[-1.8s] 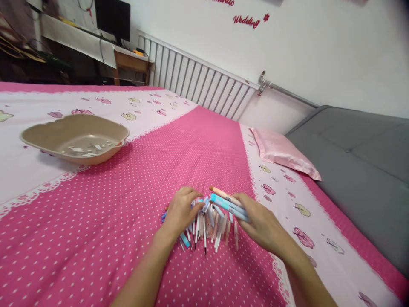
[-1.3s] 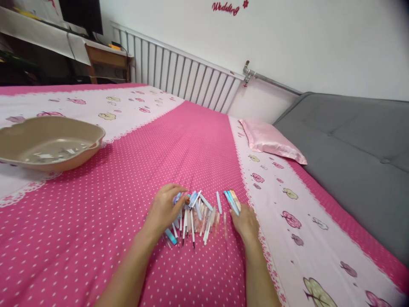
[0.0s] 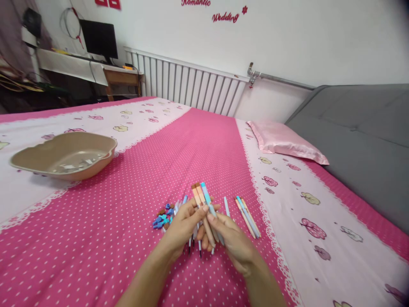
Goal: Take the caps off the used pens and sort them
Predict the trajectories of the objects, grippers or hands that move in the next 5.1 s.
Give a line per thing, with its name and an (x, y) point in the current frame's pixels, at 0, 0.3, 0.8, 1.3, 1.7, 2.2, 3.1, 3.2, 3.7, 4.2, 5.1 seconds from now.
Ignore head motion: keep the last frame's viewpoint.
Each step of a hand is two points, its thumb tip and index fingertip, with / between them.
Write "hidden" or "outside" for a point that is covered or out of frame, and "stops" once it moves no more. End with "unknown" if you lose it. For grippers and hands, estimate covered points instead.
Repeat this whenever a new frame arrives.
peach pen with brown end: (203, 213) (202, 203) (202, 204) (197, 202) (195, 201) (194, 200) (224, 200) (224, 201) (227, 200) (232, 204) (219, 207)
peach pen with brown end: (207, 211) (209, 201) (214, 199) (222, 197) (225, 199) (219, 201) (247, 194) (247, 194) (248, 197) (261, 200) (205, 209)
light blue pen with turquoise end: (212, 211) (215, 205) (220, 203) (226, 200) (229, 201) (224, 203) (252, 196) (252, 196) (254, 200) (269, 205) (215, 216)
peach and brown pen cap: hidden hidden hidden hidden hidden hidden (165, 185) (173, 184) (183, 192) (182, 198) (181, 200)
left hand: (211, 204)/(219, 203) (206, 201)/(209, 201) (206, 204)/(209, 206) (194, 195)/(196, 193) (194, 195)/(194, 194) (191, 194)/(192, 191) (176, 188)/(174, 190) (179, 191)/(177, 193) (182, 198)/(181, 200) (184, 198)/(181, 207) (211, 210)/(213, 218)
right hand: (208, 212)/(199, 225) (209, 211)/(202, 219) (209, 212)/(205, 219) (215, 204)/(208, 209) (208, 214)/(211, 210) (210, 208)/(209, 211) (230, 203)/(235, 204) (231, 203)/(235, 204) (230, 203)/(235, 201) (239, 207)/(243, 205) (211, 209)/(201, 220)

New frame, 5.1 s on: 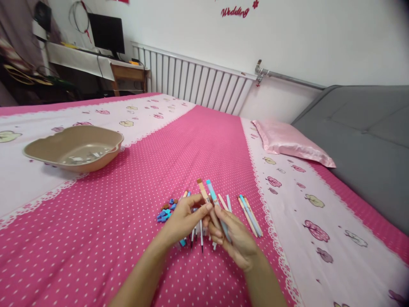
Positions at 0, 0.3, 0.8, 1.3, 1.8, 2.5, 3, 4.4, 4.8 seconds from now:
peach pen with brown end: (209, 205) (202, 199) (201, 196) (197, 193) (197, 193) (195, 192) (193, 195) (216, 204) hidden
light blue pen with turquoise end: (219, 211) (220, 204) (220, 201) (213, 205) (220, 200) (220, 200) (225, 204) (228, 197) (219, 200)
left hand: (216, 206)/(217, 214) (205, 196)/(208, 196) (202, 192)/(206, 192) (197, 188)/(202, 191) (195, 188)/(200, 188) (194, 186)/(196, 189) (193, 186)/(191, 192) (186, 190)/(187, 187) (195, 194)/(199, 188)
right hand: (215, 205)/(205, 215) (214, 204)/(212, 217) (212, 204)/(210, 218) (211, 208)/(207, 197) (211, 204)/(210, 203) (210, 207)/(210, 200) (212, 214)/(211, 205) (224, 200)/(222, 197) (213, 204)/(209, 204)

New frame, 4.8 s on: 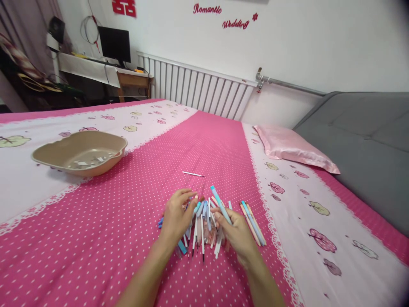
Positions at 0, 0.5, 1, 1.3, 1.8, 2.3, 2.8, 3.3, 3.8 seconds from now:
light blue pen with turquoise end: (222, 206) (206, 208) (205, 205) (201, 201) (198, 199) (218, 202) (229, 206) (218, 209) (216, 209)
turquoise pen cap: hidden hidden hidden hidden hidden (165, 183) (187, 195) (190, 202) (190, 200)
left hand: (197, 200)/(201, 194) (207, 200)/(213, 201) (204, 197)/(209, 199) (200, 194)/(203, 194) (196, 192)/(201, 191) (180, 184)/(181, 186) (189, 200)/(186, 213) (192, 205)/(189, 206) (192, 201)/(188, 202)
right hand: (216, 211)/(212, 210) (218, 213)/(204, 221) (210, 218)/(212, 208) (221, 207)/(208, 218) (219, 208)/(208, 216) (226, 209)/(228, 205) (236, 210)/(238, 206) (223, 212)/(224, 206) (250, 222)/(251, 220)

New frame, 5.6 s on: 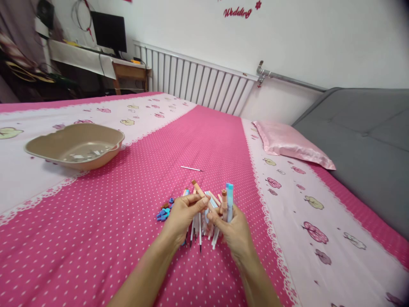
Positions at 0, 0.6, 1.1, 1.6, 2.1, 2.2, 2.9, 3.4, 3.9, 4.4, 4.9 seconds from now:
peach pen with brown end: (204, 198) (200, 195) (198, 193) (198, 193) (197, 192) (197, 192) (205, 198) (221, 200) (228, 200) (215, 201) hidden
peach pen with brown end: (224, 206) (234, 203) (235, 203) (238, 202) (233, 204) (234, 204) (237, 204) (245, 199) (257, 201) (233, 199) (213, 218)
pale blue pen with periwinkle end: (228, 203) (232, 201) (234, 200) (235, 200) (231, 204) (232, 204) (238, 195) (249, 198) (258, 193) (236, 198) (218, 218)
light blue pen with turquoise end: (231, 205) (237, 208) (237, 210) (239, 210) (235, 210) (236, 211) (243, 205) (251, 201) (264, 202) (239, 200) (225, 217)
peach and brown pen cap: hidden hidden hidden hidden hidden hidden (172, 178) (160, 180) (177, 188) (180, 194) (179, 194)
left hand: (211, 199)/(212, 198) (200, 192)/(202, 190) (198, 190)/(200, 188) (198, 190)/(199, 187) (197, 189)/(199, 186) (197, 189)/(199, 186) (191, 184)/(188, 186) (173, 180)/(171, 180) (179, 194)/(180, 199) (184, 194)/(179, 199) (222, 208)/(221, 212)
right hand: (207, 214)/(214, 206) (210, 213)/(219, 209) (213, 209)/(219, 206) (213, 209)/(225, 211) (213, 204)/(221, 211) (214, 205)/(223, 212) (215, 208)/(223, 215) (228, 205)/(235, 210) (239, 205)/(249, 215) (221, 202)/(225, 202) (215, 204)/(206, 209)

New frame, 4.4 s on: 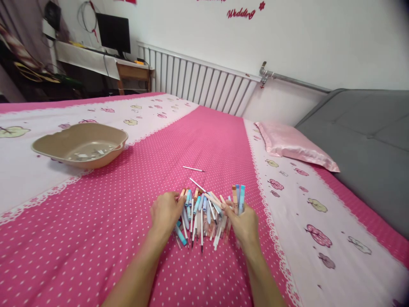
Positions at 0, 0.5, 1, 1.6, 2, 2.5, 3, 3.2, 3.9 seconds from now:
peach pen with brown end: (235, 200) (216, 218) (202, 199) (205, 197) (204, 196) (203, 197) (202, 193) stops
pale blue pen with periwinkle end: (238, 200) (221, 218) (220, 211) (225, 209) (229, 205) (226, 205) (229, 204) (235, 203) (229, 204)
light blue pen with turquoise end: (242, 201) (228, 218) (228, 216) (231, 215) (236, 207) (233, 209) (236, 206) (244, 205) (236, 206)
left hand: (186, 194)/(182, 199) (225, 209)/(224, 213) (201, 189)/(202, 193) (206, 195)/(210, 195) (205, 193)/(209, 192) (206, 192)/(208, 197) (202, 190)/(205, 188) (203, 191)/(205, 188) (200, 189)/(202, 187)
right hand: (223, 203)/(227, 203) (218, 205)/(208, 210) (215, 206)/(211, 209) (214, 208)/(212, 208) (214, 210)/(216, 209) (209, 213)/(215, 209) (218, 202)/(213, 206) (217, 205)/(219, 206) (217, 204)/(214, 205)

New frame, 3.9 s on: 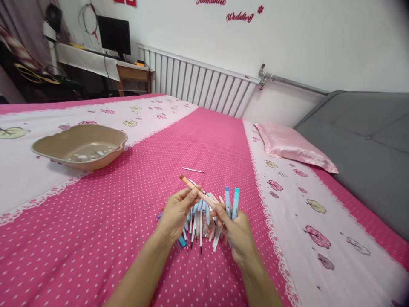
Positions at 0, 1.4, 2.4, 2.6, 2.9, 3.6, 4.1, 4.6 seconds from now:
peach pen with brown end: (200, 194) (212, 199) (220, 201) (213, 205) hidden hidden hidden hidden
pale blue pen with periwinkle end: (228, 205) (242, 202) (239, 202) (231, 203) (216, 215) (202, 199) stops
light blue pen with turquoise end: (235, 207) (249, 205) (246, 204) (237, 204) (225, 221) (225, 222) (226, 220) (233, 222)
peach and brown pen cap: hidden (174, 179) (188, 193) (188, 195) (182, 175) stops
left hand: (199, 190)/(201, 188) (189, 184)/(189, 184) (199, 200)/(189, 214) (197, 198)/(189, 213) (209, 202)/(211, 207) (201, 191)/(207, 190) (201, 191)/(204, 194) (198, 189)/(202, 192)
right hand: (216, 205)/(213, 206) (223, 204)/(227, 205) (225, 201)/(229, 202) (219, 204)/(222, 205) (215, 206)/(206, 214) (213, 210)/(204, 214) (209, 212)/(206, 210) (211, 213)/(213, 208)

